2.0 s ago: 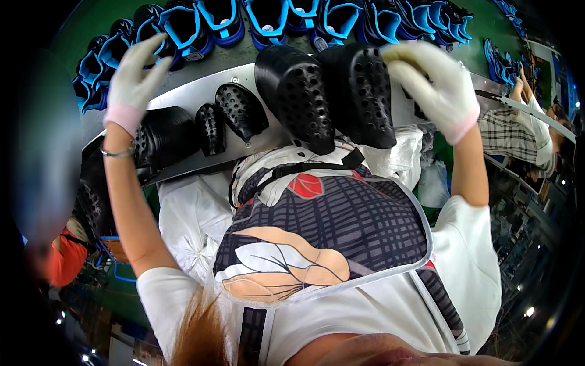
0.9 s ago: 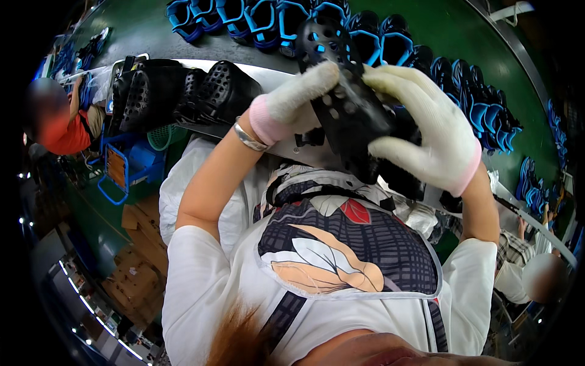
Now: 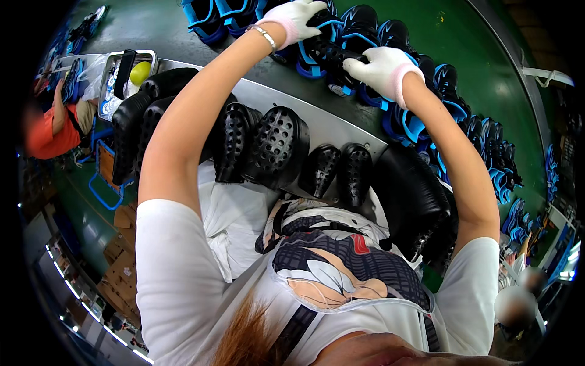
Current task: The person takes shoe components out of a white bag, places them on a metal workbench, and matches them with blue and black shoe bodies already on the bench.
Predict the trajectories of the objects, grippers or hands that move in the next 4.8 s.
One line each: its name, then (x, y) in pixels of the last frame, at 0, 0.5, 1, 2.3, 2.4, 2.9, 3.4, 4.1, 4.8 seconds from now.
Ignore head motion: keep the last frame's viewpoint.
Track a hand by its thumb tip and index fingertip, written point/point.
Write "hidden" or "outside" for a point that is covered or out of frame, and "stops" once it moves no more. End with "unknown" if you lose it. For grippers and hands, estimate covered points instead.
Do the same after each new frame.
black perforated shoe insert: (400, 199) (400, 199) (400, 199) (400, 199) (381, 178) (371, 206) (315, 145) (322, 34) hidden
black and blue sneaker: (315, 50) (316, 48) (317, 17) hidden hidden hidden hidden (347, 36) (347, 36)
black and blue sneaker: hidden hidden (273, 19) hidden hidden hidden hidden (313, 39) (314, 60)
left hand: (319, 29)/(321, 7) (328, 7)/outside (315, 83)/(313, 63) (354, 165)/(358, 150) (349, 165)/(352, 150) (351, 171)/(377, 152) (287, 109)/(307, 103) (309, 69)/(305, 61) (319, 66)/(308, 64)
right hand: (351, 67)/(369, 76) (318, 32)/(325, 32) (312, 39)/(311, 34) (384, 221)/(400, 200) (379, 210)/(391, 189) (387, 245)/(399, 214) (332, 186)/(344, 154) (330, 36)/(356, 40) (319, 12)/(320, 11)

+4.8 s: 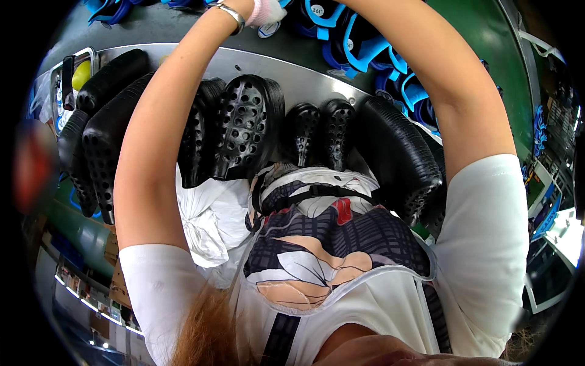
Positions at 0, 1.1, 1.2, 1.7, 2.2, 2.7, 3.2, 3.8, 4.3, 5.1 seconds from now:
black perforated shoe insert: (454, 203) (454, 203) (454, 203) (454, 203) (454, 203) (454, 203) (454, 203) (437, 194) (440, 203) (351, 61)
black and blue sneaker: (272, 7) outside outside outside outside outside hidden hidden hidden hidden
black and blue sneaker: hidden (416, 54) (414, 54) (424, 32) (427, 32) (427, 32) hidden hidden hidden hidden
black and blue sneaker: hidden outside outside outside outside outside outside outside (362, 30) hidden
left hand: (280, 13)/(267, 13) (257, 11)/outside (257, 13)/(247, 1) (256, 7)/outside outside outside outside outside (374, 82)/(374, 54) (351, 54)/(365, 54)
right hand: outside (432, 47)/(430, 37) (431, 43)/(430, 34) (426, 51)/(434, 30) (470, 132)/(472, 119) (471, 161)/(476, 147) (458, 211)/(461, 203) (413, 216)/(435, 202) (418, 222)/(441, 203) (381, 110)/(392, 94)

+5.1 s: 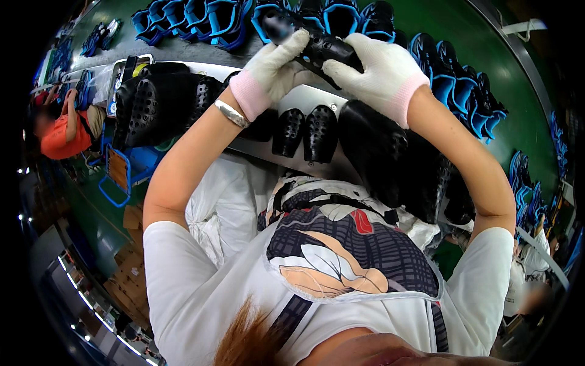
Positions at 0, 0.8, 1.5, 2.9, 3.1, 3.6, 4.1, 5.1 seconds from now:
black perforated shoe insert: (311, 46) (271, 23) hidden hidden hidden hidden hidden hidden
black perforated shoe insert: (408, 178) (408, 178) (408, 178) (408, 178) (408, 178) (408, 178) (384, 151) (309, 41)
black and blue sneaker: hidden (272, 34) (272, 12) (368, 46) hidden hidden hidden hidden
black and blue sneaker: hidden hidden (227, 25) (330, 32) (327, 42) (339, 71) stops
left hand: (301, 34)/(321, 41) (262, 6)/outside (270, 63)/(271, 51) (340, 47)/(332, 40) (329, 51)/(323, 43) (330, 71)/(327, 48) (323, 105)/(316, 85) (293, 1)/(300, 13)
right hand: (331, 67)/(353, 69) (270, 22)/(288, 25) (275, 32)/(280, 29) (375, 53)/(387, 51) (389, 51)/(394, 46) (408, 209)/(412, 174) (387, 184)/(395, 162) (314, 57)/(339, 52)

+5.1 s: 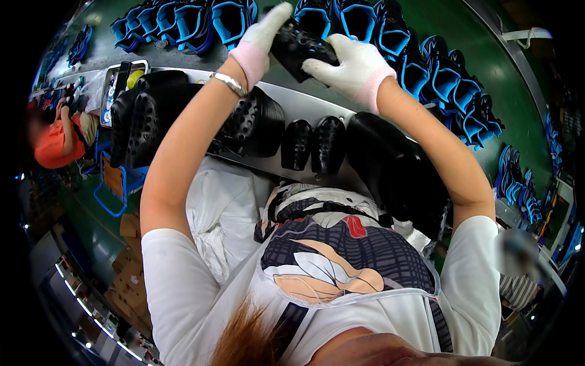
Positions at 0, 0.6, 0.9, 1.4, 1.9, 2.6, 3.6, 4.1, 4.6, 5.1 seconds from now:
black perforated shoe insert: (434, 170) (434, 170) (434, 170) (434, 170) (434, 170) (403, 161) (335, 38) (348, 29) hidden hidden
black and blue sneaker: (313, 16) (325, 19) (321, 24) (321, 22) (309, 21) (284, 19) stops
black and blue sneaker: (355, 20) (355, 20) (355, 20) (355, 20) (355, 20) (355, 20) (355, 20) (336, 8) (336, 20) (335, 22)
left hand: (285, 8)/(292, 19) (335, 66)/(329, 57) (335, 76)/(320, 73) (333, 70)/(326, 55) (312, 48)/(315, 29) (339, 115)/(345, 101) (337, 35)/(349, 38) (340, 51)/(333, 30) (345, 69)/(343, 59) (341, 73)/(326, 68)
right hand: (307, 66)/(331, 59) (323, 32)/(335, 33) (320, 39)/(330, 40) (321, 26)/(323, 25) (469, 141)/(467, 119) (396, 198)/(413, 168) (352, 67)/(369, 60) (357, 47)/(378, 57) (332, 31)/(347, 35) (322, 33)/(330, 34)

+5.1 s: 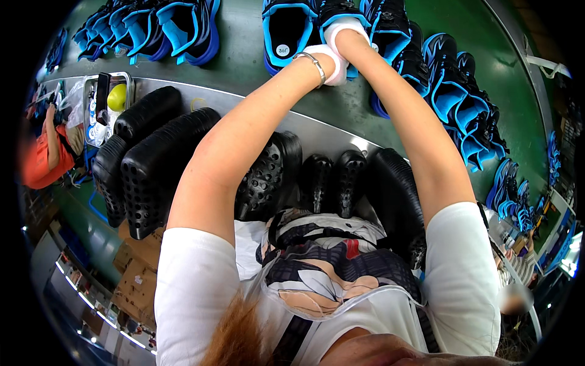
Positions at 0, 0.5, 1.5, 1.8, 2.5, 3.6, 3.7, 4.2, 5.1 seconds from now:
black perforated shoe insert: (419, 251) (419, 251) (368, 186) (374, 227) (319, 165) (372, 75) (350, 61) (358, 64) hidden
black and blue sneaker: (340, 20) (293, 30) hidden hidden hidden hidden hidden hidden hidden
black and blue sneaker: hidden hidden hidden hidden hidden (331, 53) (321, 54) (324, 44) (308, 15)
left hand: (344, 84)/(327, 73) (289, 57)/(294, 39) (326, 146)/(330, 128) (313, 137)/(312, 113) (287, 68)/(307, 74) (333, 31)/outside (330, 26)/(338, 6) outside (325, 58)/(339, 39)
right hand: (324, 30)/(332, 30) (374, 72)/(373, 60) (369, 202)/(374, 185) (377, 229)/(387, 207) (324, 172)/(336, 151) (379, 88)/(397, 89) (362, 79)/(383, 79) (370, 68)/(391, 73) (324, 26)/(329, 19)

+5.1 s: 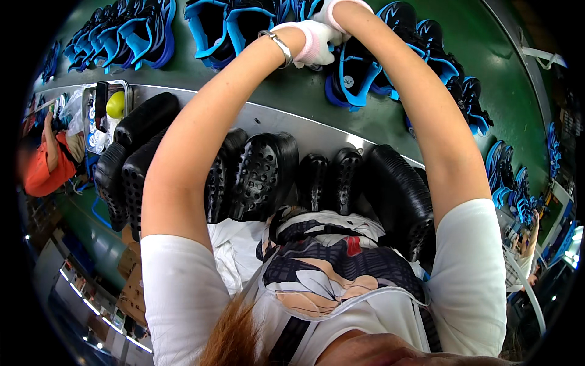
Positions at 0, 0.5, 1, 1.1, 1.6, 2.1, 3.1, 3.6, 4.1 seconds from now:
black perforated shoe insert: (437, 269) (437, 269) (437, 269) (437, 269) (437, 269) (434, 265) (380, 256) (324, 105) (317, 54)
black and blue sneaker: (306, 16) (312, 54) hidden hidden hidden hidden hidden hidden hidden
left hand: (325, 59)/(338, 41) (316, 57)/(315, 47) (306, 56)/(305, 38) (299, 51)/(300, 31) (329, 116)/(331, 89) (322, 177)/(324, 158) (360, 184)/(393, 158) (317, 80)/(321, 74) outside
right hand: (323, 27)/(328, 20) (329, 15)/(330, 13) (316, 18)/(320, 18) (322, 28)/(330, 27) (459, 215)/(463, 197) (411, 248)/(428, 226) (387, 247)/(406, 208) (348, 124)/(370, 119) (330, 51)/(355, 54)

